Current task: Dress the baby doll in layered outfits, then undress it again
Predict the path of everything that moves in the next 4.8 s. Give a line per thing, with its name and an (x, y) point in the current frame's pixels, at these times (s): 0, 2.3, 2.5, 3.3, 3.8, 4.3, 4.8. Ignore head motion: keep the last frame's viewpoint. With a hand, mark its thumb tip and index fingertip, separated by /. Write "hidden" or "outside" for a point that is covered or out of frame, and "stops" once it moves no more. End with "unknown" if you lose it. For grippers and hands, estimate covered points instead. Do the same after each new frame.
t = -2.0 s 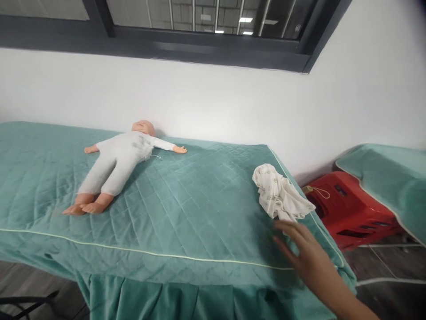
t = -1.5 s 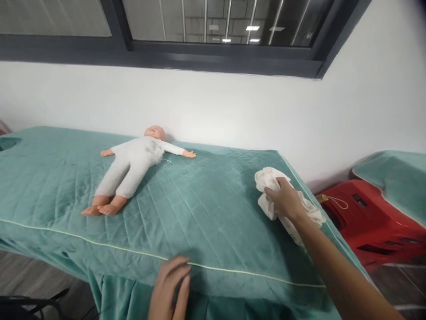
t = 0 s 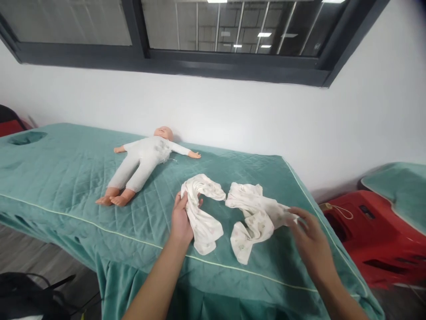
white printed baby shirt: (200, 213) (262, 213) (261, 213) (259, 212) (249, 226) (232, 196) (194, 171)
cream printed baby pants: (254, 216) hidden (292, 184) (293, 191) stops
left hand: (190, 193)/(188, 190) (250, 223)/(256, 218) (249, 224)/(256, 218) (248, 224)/(253, 220) (234, 205)/(237, 204) (221, 180)/(216, 169) (183, 168)/(175, 155)

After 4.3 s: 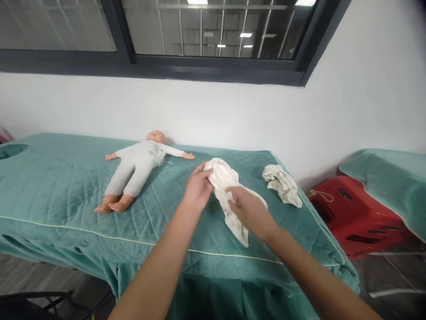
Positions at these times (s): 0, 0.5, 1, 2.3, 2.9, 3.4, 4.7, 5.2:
white printed baby shirt: (228, 191) (192, 170) (184, 195) (223, 182) (221, 220) (225, 215) (220, 204) (217, 204)
left hand: (216, 177)/(211, 167) (181, 169)/(171, 158) (162, 201)/(160, 192) (184, 193)/(194, 189) (208, 189)/(207, 187) (201, 178)/(203, 178) (206, 182)/(209, 180) (209, 177)/(205, 169)
right hand: (230, 209)/(224, 203) (218, 187)/(213, 171) (205, 196)/(195, 196) (274, 196)/(267, 193) (217, 191)/(216, 185) (233, 181)/(236, 181) (229, 184)/(228, 178) (221, 177)/(230, 169)

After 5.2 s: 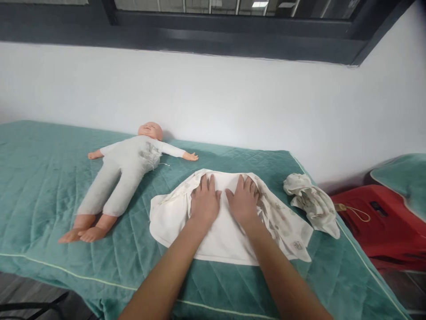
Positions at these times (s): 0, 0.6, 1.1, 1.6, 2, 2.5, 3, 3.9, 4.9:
white printed baby shirt: (224, 220) (226, 195) (226, 191) (226, 183) (226, 187) (226, 187) (216, 192) (233, 191) (230, 192)
left hand: (218, 190)/(212, 177) (219, 170)/(215, 161) (219, 170)/(213, 162) (223, 185)/(213, 174) (220, 201)/(211, 188) (215, 209)/(216, 198) (181, 198)/(182, 191) (197, 194)/(196, 194) (184, 171)/(183, 163)
right hand: (231, 189)/(243, 177) (232, 169)/(244, 161) (230, 170)/(241, 163) (228, 185)/(237, 174) (235, 208)/(243, 193) (227, 189)/(229, 177) (222, 178)/(224, 170) (204, 166)/(206, 162) (218, 166)/(218, 159)

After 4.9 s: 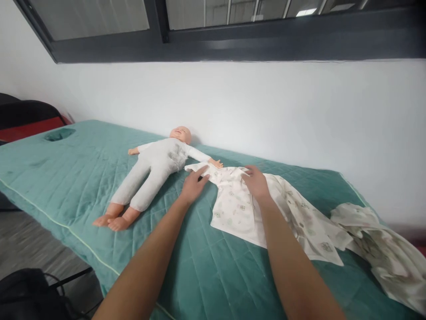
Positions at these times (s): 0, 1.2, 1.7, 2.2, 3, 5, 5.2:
left hand: (208, 176)/(207, 168) (209, 177)/(210, 174) (213, 182)/(213, 177) (241, 241)/(238, 229) (219, 209)/(219, 215) (212, 206)/(213, 205) (212, 206)/(214, 206)
right hand: (245, 176)/(245, 169) (242, 177)/(235, 172) (242, 177)/(241, 169) (247, 179)/(247, 174) (240, 170)/(239, 166) (279, 211)/(267, 202) (313, 198)/(310, 194)

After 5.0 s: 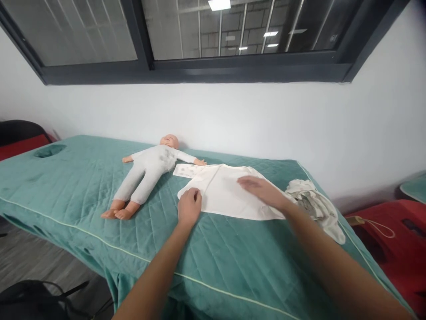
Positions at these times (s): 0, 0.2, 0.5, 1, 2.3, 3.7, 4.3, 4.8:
left hand: (198, 194)/(200, 194) (198, 194)/(200, 194) (199, 193)/(200, 194) (268, 229)/(267, 212) (274, 203)/(272, 199) (260, 201)/(262, 196) (261, 200)/(263, 198) (282, 221)/(278, 208)
right hand: (242, 187)/(237, 184) (272, 179)/(272, 178) (276, 194)/(286, 198) (286, 180)/(291, 178) (291, 181)/(298, 179) (265, 185)/(265, 188) (279, 185)/(280, 181) (285, 194)/(282, 189)

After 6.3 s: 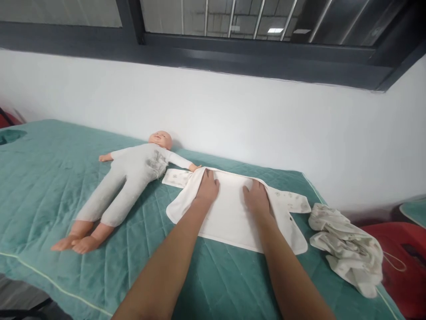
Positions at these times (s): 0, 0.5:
left hand: (216, 179)/(212, 172) (217, 197)/(217, 183)
right hand: (247, 187)/(254, 180) (240, 191)/(250, 183)

